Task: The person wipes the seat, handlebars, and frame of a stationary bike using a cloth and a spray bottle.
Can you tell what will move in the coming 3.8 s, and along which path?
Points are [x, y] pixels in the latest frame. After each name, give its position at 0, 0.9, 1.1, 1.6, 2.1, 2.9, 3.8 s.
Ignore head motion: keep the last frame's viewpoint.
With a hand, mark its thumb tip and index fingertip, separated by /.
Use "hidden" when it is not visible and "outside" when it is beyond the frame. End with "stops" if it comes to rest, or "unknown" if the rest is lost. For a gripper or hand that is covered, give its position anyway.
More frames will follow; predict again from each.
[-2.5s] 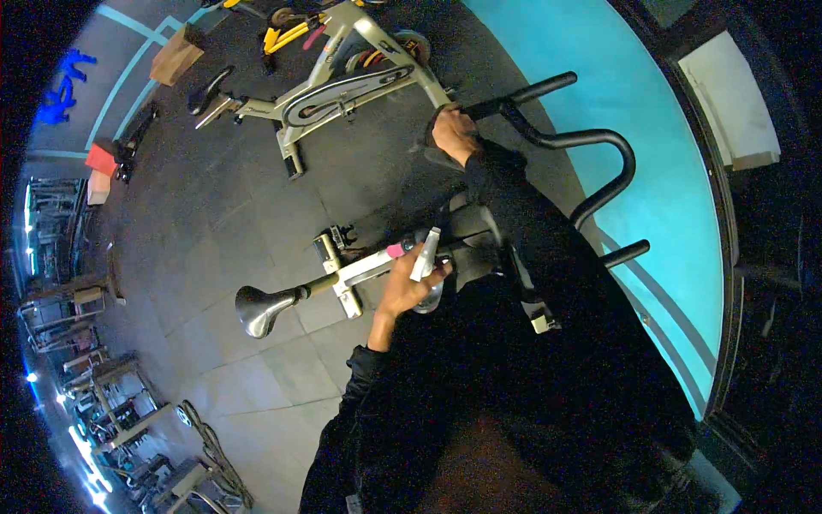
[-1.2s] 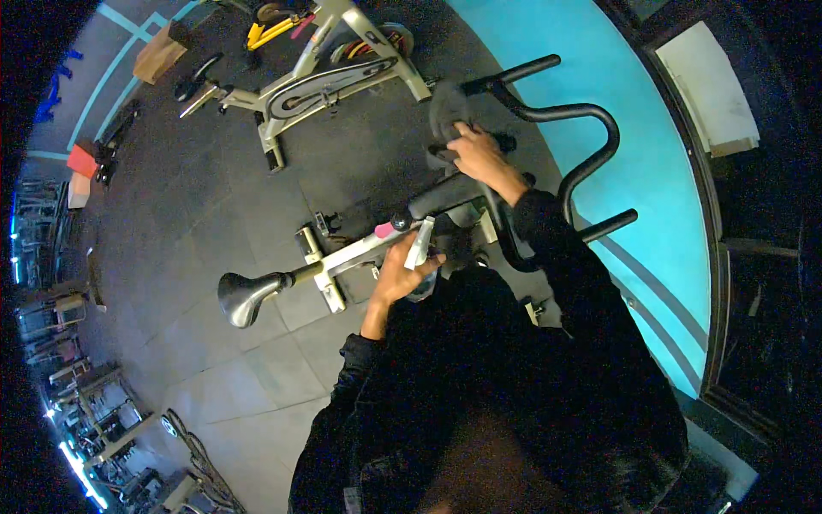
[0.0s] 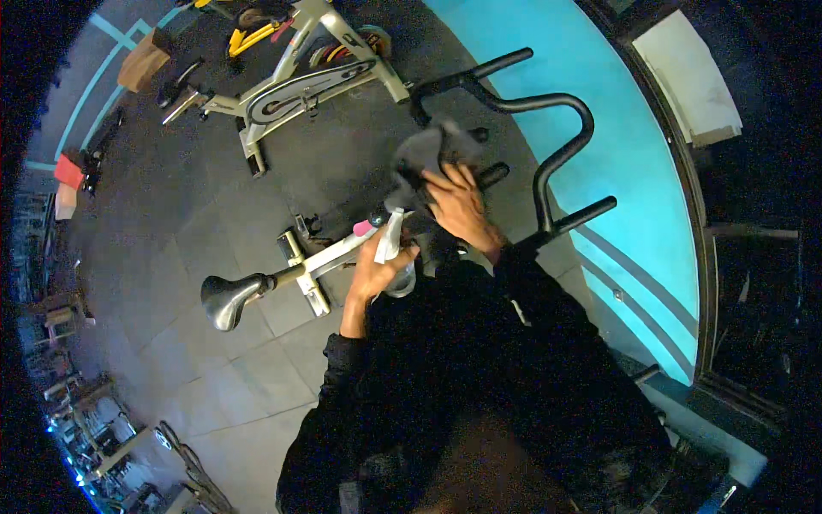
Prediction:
clear spray bottle with white nozzle: [396, 257] [382, 268] [378, 277] [380, 246] [371, 240] [392, 233] [390, 264]
dark gray cleaning cloth: [430, 161] [415, 126] [435, 108] [410, 136] [423, 137] [413, 123] [412, 117]
left hand: [416, 249]/[405, 233] [404, 261]/[389, 249] [397, 270]/[380, 260] [401, 241]/[386, 228] [390, 236]/[376, 217] [414, 231]/[397, 218] [411, 263]/[395, 245]
right hand: [431, 205]/[426, 185] [425, 156]/[423, 148] [421, 96]/[416, 84] [417, 134]/[425, 115] [419, 177]/[427, 153] [421, 138]/[429, 108] [416, 133]/[428, 105]

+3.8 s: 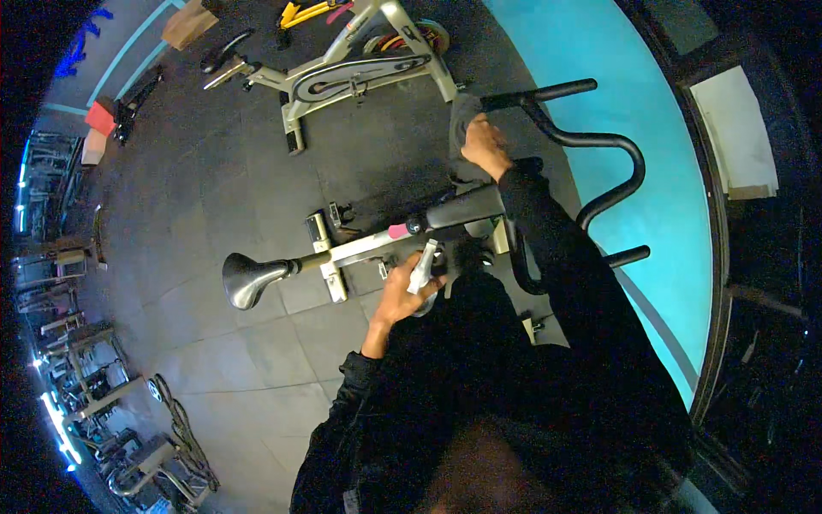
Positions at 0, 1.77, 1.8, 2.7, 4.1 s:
clear spray bottle with white nozzle: [424, 279] [417, 273] [415, 274] [434, 274] [501, 304]
dark gray cleaning cloth: [465, 128] [482, 171] [488, 172] [510, 175] [497, 247]
left hand: [445, 281]/[432, 260] [440, 273]/[428, 248] [435, 274]/[424, 248] [455, 277]/[445, 261] [517, 289]/[498, 275]
right hand: [466, 145]/[482, 119] [489, 205]/[483, 191] [491, 210]/[486, 196] [492, 215]/[494, 194] [516, 284]/[504, 282]

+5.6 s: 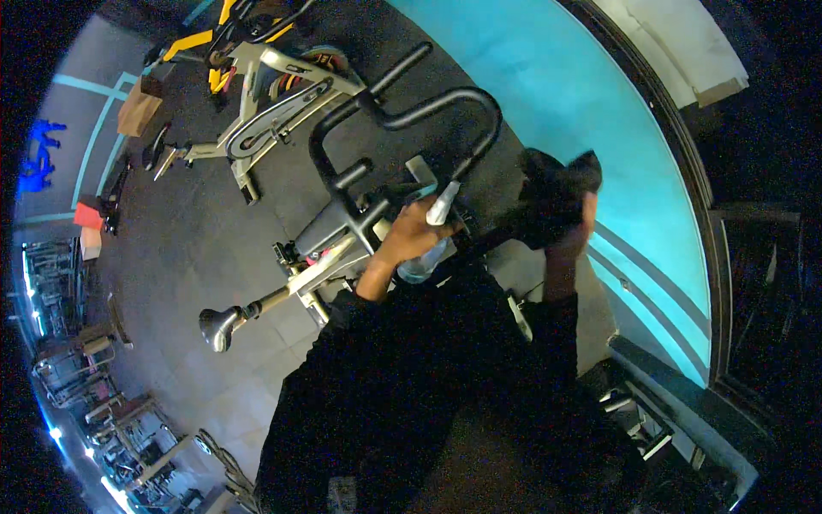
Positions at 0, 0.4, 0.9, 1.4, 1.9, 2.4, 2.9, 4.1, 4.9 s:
clear spray bottle with white nozzle: [426, 239] [386, 251] [379, 260] [353, 276] [357, 291] [353, 284] [381, 265] [365, 275] [346, 284]
dark gray cleaning cloth: [556, 193] [494, 124] [478, 172] [503, 109] [443, 113] [462, 102] [384, 116] [379, 120] [475, 111]
left hand: [458, 228]/[452, 187] [412, 244]/[403, 224] [400, 261]/[395, 243] [379, 279]/[366, 252] [375, 287]/[364, 269] [371, 280]/[361, 266] [402, 270]/[394, 244] [386, 276]/[373, 258] [361, 281]/[351, 269]
right hand: [582, 203]/[580, 189] [470, 136]/[488, 110] [441, 172]/[476, 155] [483, 126]/[513, 92] [412, 126]/[395, 107] [466, 112]/[468, 86] [389, 142]/[364, 130] [388, 136]/[382, 105] [499, 124]/[526, 122]

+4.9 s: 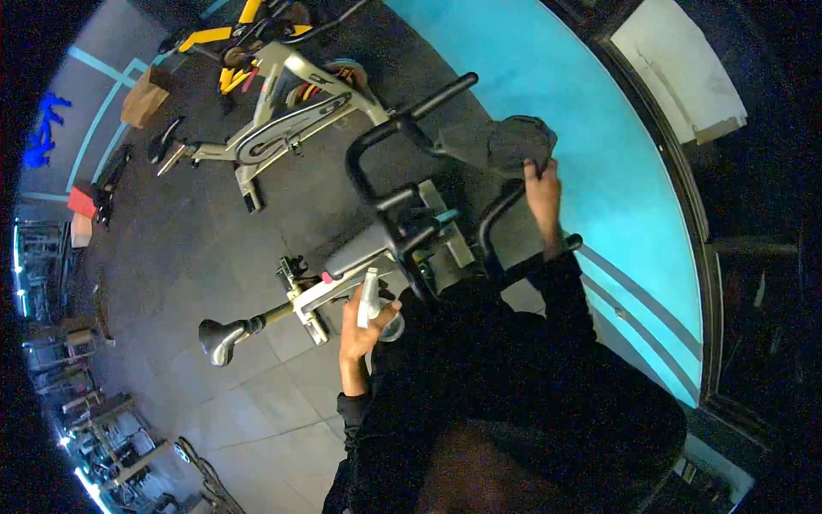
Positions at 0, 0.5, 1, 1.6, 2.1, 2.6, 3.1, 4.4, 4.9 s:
clear spray bottle with white nozzle: [380, 308] [412, 278] [387, 308] [407, 297] [397, 295] [401, 310] [395, 300] [443, 268] [411, 297]
dark gray cleaning cloth: [505, 145] [512, 182] [508, 171] [502, 171] [499, 187] [478, 212] [479, 241] [483, 244] [534, 161]
left hand: [397, 306]/[384, 293] [436, 285]/[428, 260] [409, 311]/[395, 290] [428, 307]/[422, 282] [421, 305]/[411, 282] [418, 319]/[414, 292] [414, 310]/[407, 287] [463, 280]/[459, 252] [438, 298]/[424, 274]
right hand: [528, 160]/[549, 159] [477, 206]/[488, 192] [515, 143]/[519, 124] [506, 148]/[528, 146] [509, 162]/[510, 163] [479, 193]/[484, 193] [460, 239]/[483, 224] [481, 261]/[486, 242] [474, 129]/[482, 131]

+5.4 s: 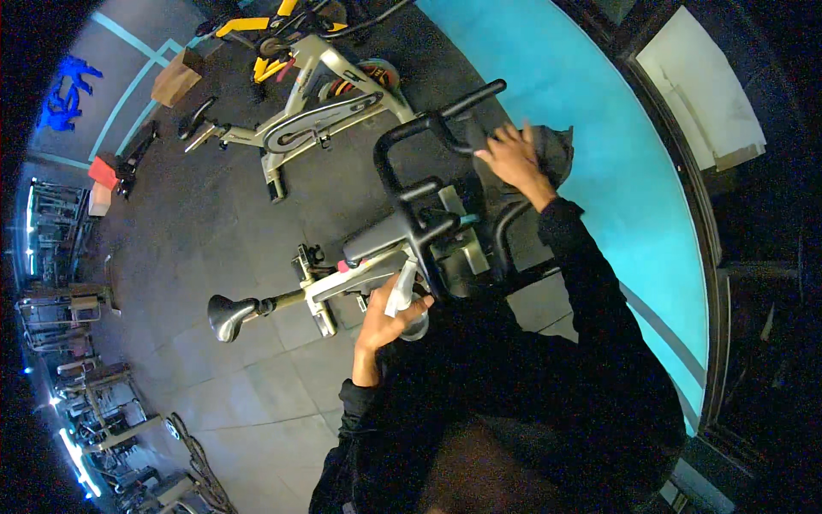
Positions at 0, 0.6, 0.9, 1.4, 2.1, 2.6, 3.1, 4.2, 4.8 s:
clear spray bottle with white nozzle: [407, 302] [418, 288] [387, 261] [377, 294] [380, 304] [417, 336] [406, 341] [312, 355] [311, 360]
dark gray cleaning cloth: [537, 157] [534, 172] [517, 224] [538, 239] [527, 233] [524, 232] [469, 184] [376, 204] [373, 225]
left hand: [431, 299]/[417, 282] [443, 290]/[431, 259] [410, 251]/[394, 218] [399, 276]/[382, 245] [393, 275]/[371, 263] [428, 312]/[398, 291] [414, 321]/[389, 303] [323, 345]/[313, 336] [318, 351]/[309, 340]
right hand: [480, 152]/[491, 142] [550, 184]/[556, 167] [539, 232]/[543, 224] [560, 223]/[554, 214] [528, 204]/[535, 200] [520, 208]/[526, 214] [461, 176]/[461, 173] [377, 203]/[385, 188] [366, 225]/[370, 216]

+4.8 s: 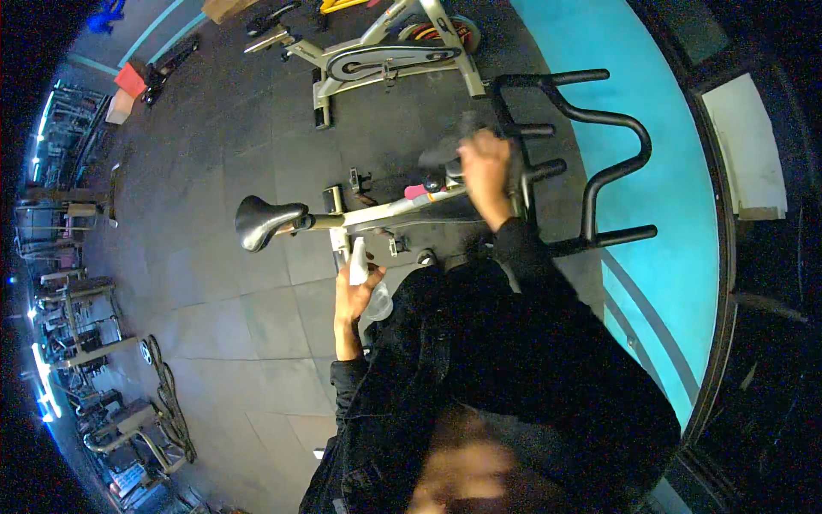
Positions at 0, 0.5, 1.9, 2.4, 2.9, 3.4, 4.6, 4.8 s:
clear spray bottle with white nozzle: [369, 280] [371, 290] [377, 294] [374, 290] [374, 289] [385, 281] stops
dark gray cleaning cloth: [470, 152] [490, 151] [441, 163] [422, 169] [494, 134] [499, 127] [458, 154] [477, 141]
left hand: [382, 270]/[371, 257] [389, 281]/[374, 266] [396, 291]/[382, 275] [390, 286]/[377, 276] [391, 286]/[378, 274] [405, 277]/[390, 260] [396, 278]/[383, 262] [398, 280]/[387, 263]
right hand: [464, 150]/[468, 143] [495, 144]/[497, 139] [450, 168]/[443, 160] [427, 190]/[421, 180] [501, 154]/[503, 140] [513, 138]/[514, 128] [454, 166]/[451, 152] [497, 150]/[492, 137]

